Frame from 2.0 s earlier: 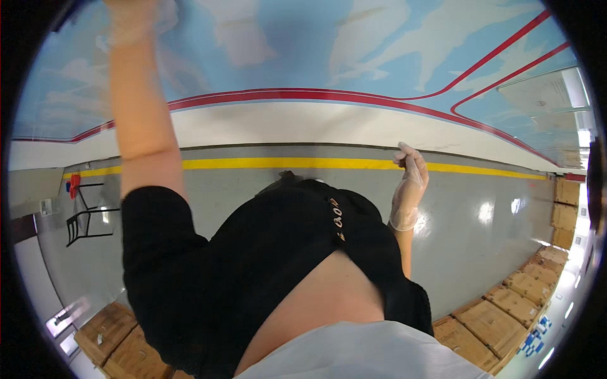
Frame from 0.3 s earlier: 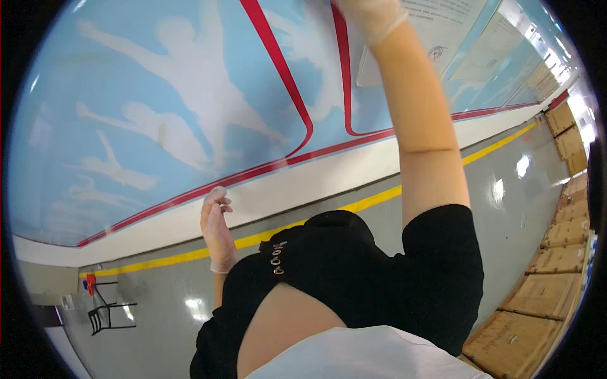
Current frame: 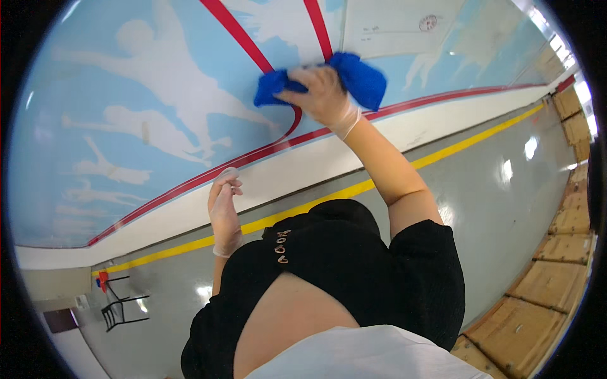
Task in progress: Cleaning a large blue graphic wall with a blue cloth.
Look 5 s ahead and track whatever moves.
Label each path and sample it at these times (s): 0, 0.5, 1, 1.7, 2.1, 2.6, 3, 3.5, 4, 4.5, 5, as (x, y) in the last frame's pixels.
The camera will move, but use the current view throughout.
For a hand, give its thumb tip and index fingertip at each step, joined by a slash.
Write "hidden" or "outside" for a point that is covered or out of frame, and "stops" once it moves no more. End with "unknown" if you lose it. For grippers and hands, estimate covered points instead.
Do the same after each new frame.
blue cleaning cloth: (327, 80) (336, 150) (300, 127) (377, 84) (412, 72) (426, 46) (392, 63) (391, 42) outside hidden hidden
left hand: (225, 185)/(234, 174) (239, 191)/(243, 178) (245, 82)/(246, 50) unknown
right hand: (291, 94)/(280, 93) (340, 148)/(324, 136) (278, 143)/(263, 143) (358, 88)/(353, 76) (394, 72)/(403, 72) (396, 50)/(402, 30) (380, 66)/(367, 48) (362, 35)/(335, 15) unknown

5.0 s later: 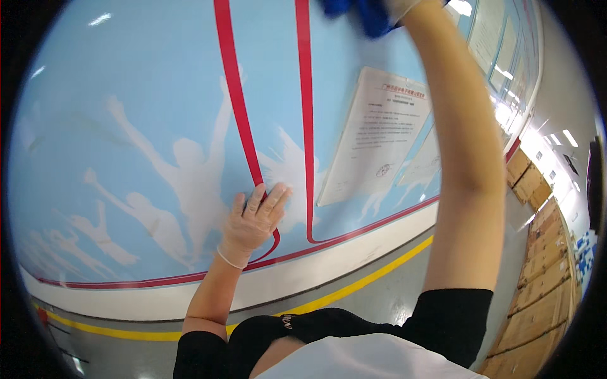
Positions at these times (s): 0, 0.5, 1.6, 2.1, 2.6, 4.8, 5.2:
blue cleaning cloth: (362, 11) hidden hidden hidden hidden (405, 152) (341, 237)
left hand: (278, 208)/(286, 188) (280, 212)/(289, 192) (355, 186)/(369, 165) (355, 182)/(365, 158) (354, 176)/(364, 153) (316, 255)/(319, 230) (284, 272)/(278, 248)

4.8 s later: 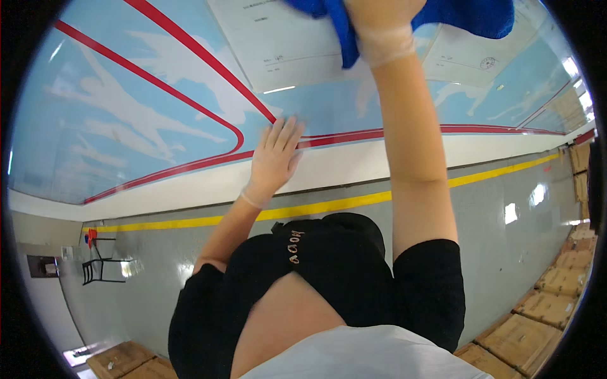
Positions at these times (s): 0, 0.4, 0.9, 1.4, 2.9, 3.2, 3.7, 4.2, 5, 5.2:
blue cleaning cloth: (398, 13) (332, 136) (267, 37) (311, 128) (474, 122) (488, 75) (427, 123) (427, 76) (470, 37) (498, 53)
left hand: (299, 153)/(300, 122) (259, 167)/(249, 140) (250, 162)/(240, 136) (252, 158)/(242, 134) (372, 38)/(389, 3) (374, 40)/(392, 6) (389, 39)/(405, 6) (376, 27)/outside (391, 34)/(412, 3) (400, 38)/(417, 3)
right hand: outside (313, 129)/(293, 113) (259, 15)/outside (290, 127)/(267, 119) (475, 113)/(479, 109) (487, 75)/(504, 62) (425, 129)/(437, 105) (424, 69)/(420, 44) (489, 33)/(501, 6) (513, 53)/(524, 41)

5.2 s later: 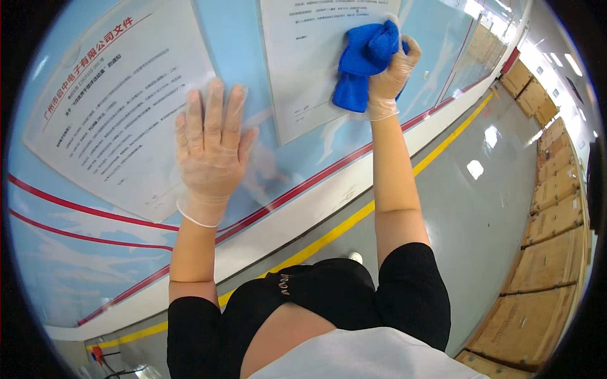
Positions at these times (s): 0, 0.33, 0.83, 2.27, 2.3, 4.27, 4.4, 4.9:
blue cleaning cloth: (366, 63) (416, 29) (313, 118) (210, 9) (231, 8) hidden hidden hidden
left hand: (245, 126)/(239, 87) (244, 121)/(234, 88) (233, 124)/(224, 93) (230, 130)/(214, 102) (230, 130)/(214, 102) (317, 53)/(320, 19) stops
right hand: (384, 52)/(389, 31) (414, 23)/(417, 7) (295, 132)/(267, 129) outside outside unknown

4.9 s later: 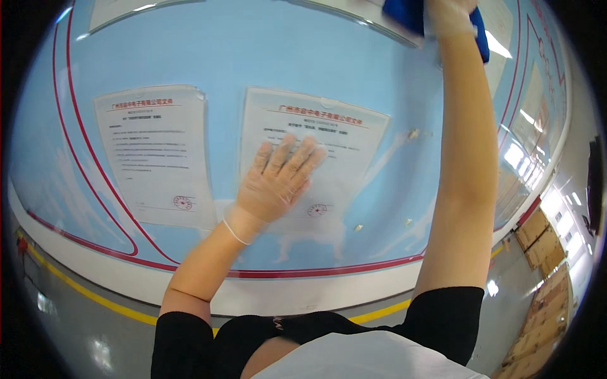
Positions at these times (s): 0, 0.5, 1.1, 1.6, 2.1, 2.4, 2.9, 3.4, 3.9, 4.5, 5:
blue cleaning cloth: (432, 19) (224, 11) (376, 99) (323, 250) (356, 215) (325, 257) (269, 255) (385, 257) (378, 251) (442, 215) (393, 225)
left hand: (305, 179)/(319, 151) (300, 176)/(311, 147) (296, 170)/(308, 141) (294, 167)/(304, 138) (310, 171)/(316, 139) (314, 167)/(320, 139) (293, 160)/(298, 132) (298, 173)/(299, 135) (356, 178)/(371, 148) (374, 181)/(385, 152) (366, 167)/(378, 141)
right hand: outside outside (415, 94)/(422, 77) (330, 258)/(332, 248) (402, 178)/(412, 161) (319, 257)/(328, 245) (244, 254)/(235, 248) (395, 260)/(398, 249) (360, 248)/(365, 234) (443, 206)/(446, 197) (376, 222)/(372, 211)

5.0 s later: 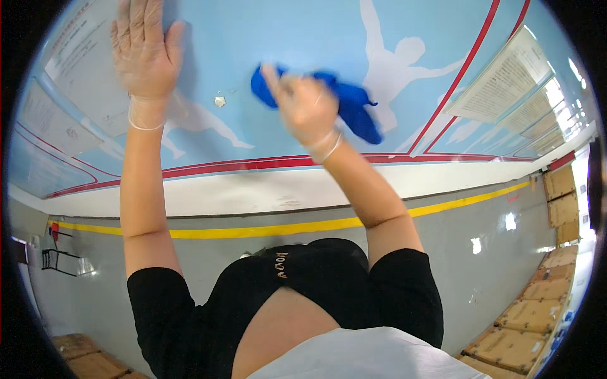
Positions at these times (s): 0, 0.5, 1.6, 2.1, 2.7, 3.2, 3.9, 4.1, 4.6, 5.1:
blue cleaning cloth: (321, 97) (437, 6) (282, 121) (235, 192) (128, 155) outside hidden hidden hidden hidden
left hand: (180, 17)/outside (193, 15)/outside (180, 173)/(167, 152) (230, 201)/(223, 170) (104, 137)/(106, 124) unknown
right hand: (288, 92)/(270, 75) outside (230, 129)/(224, 123) (249, 171)/(244, 160) (249, 180)/(246, 166) (345, 172)/(334, 165) (378, 151)/(368, 149) (373, 151)/(363, 148) (382, 151)/(373, 146) (404, 168)/(397, 162)

